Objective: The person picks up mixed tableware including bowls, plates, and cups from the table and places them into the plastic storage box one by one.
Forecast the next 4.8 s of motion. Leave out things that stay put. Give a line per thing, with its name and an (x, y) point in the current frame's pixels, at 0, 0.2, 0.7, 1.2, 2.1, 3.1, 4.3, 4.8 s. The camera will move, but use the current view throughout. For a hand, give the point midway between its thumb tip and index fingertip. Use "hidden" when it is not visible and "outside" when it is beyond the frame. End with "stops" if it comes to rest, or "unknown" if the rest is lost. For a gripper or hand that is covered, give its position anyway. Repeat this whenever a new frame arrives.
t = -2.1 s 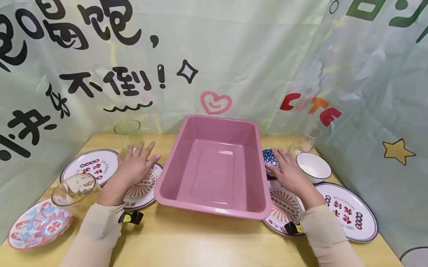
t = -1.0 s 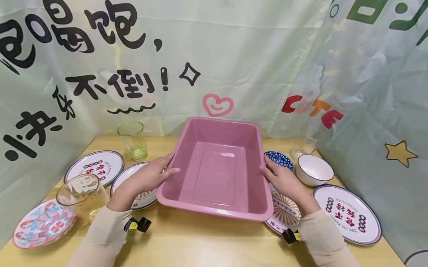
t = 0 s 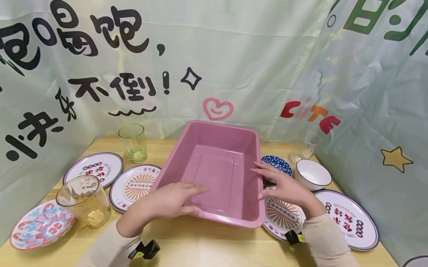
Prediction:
left hand: (210, 202) (212, 213) (203, 214) (190, 214) (175, 202) (168, 184) (171, 189) (168, 185)
right hand: (259, 183) (260, 186) (259, 189) (256, 194) (246, 200) (260, 169) (269, 145) (274, 152)

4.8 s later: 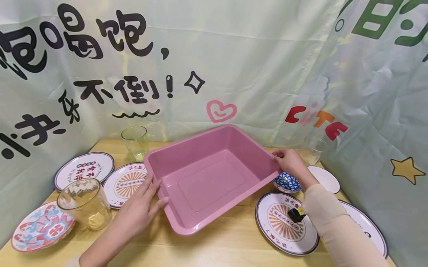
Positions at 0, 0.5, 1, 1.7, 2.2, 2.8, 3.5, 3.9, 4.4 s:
pink plastic storage box: (211, 177) (213, 178) (214, 173) (216, 169) (215, 169) (213, 171) (212, 174) (210, 176) (211, 177)
left hand: (168, 189) (185, 212) (176, 196) (161, 173) (156, 169) (153, 172) (153, 170) (152, 172) (149, 169)
right hand: (277, 157) (280, 161) (282, 165) (281, 171) (280, 177) (276, 181) (279, 187) stops

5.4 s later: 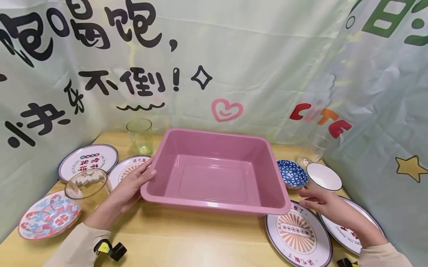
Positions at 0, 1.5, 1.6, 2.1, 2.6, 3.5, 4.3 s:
pink plastic storage box: (216, 172) (216, 172) (216, 171) (217, 171) (218, 171) (222, 176) (224, 178)
white plate with orange sunburst: (298, 233) (298, 233) (298, 232) (303, 230) (310, 229) (340, 200) (338, 167)
right hand: (304, 199) (305, 209) (305, 209) (310, 204) (319, 201) (357, 176) (360, 146)

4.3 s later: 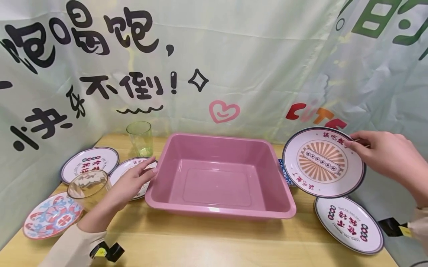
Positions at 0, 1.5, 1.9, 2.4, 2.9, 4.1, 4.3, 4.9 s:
white plate with orange sunburst: (324, 162) (256, 139) (240, 137) (227, 140) (217, 144) (208, 162) (207, 165) (204, 171)
left hand: (159, 164) (199, 123) (203, 121) (205, 125) (198, 127) (189, 150) (189, 150) (187, 156)
right hand: (351, 144) (282, 123) (266, 124) (252, 130) (240, 135) (231, 158) (229, 161) (228, 168)

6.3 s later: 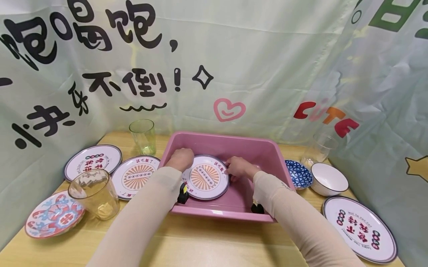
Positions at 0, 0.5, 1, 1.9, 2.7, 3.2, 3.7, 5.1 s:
left hand: (190, 159) (191, 159) (191, 159) (193, 150) (176, 151) (170, 157) (165, 160) (168, 168)
right hand: (228, 172) (227, 172) (228, 173) (236, 159) (261, 154) (284, 163) (303, 170) (347, 202)

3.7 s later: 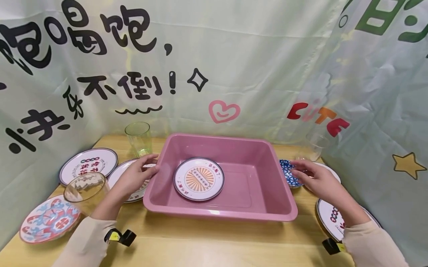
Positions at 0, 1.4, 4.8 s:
white plate with red characters: (344, 222) (344, 222) (325, 227)
left hand: (161, 161) (164, 170) (163, 169)
right hand: (296, 169) (339, 199) (350, 201)

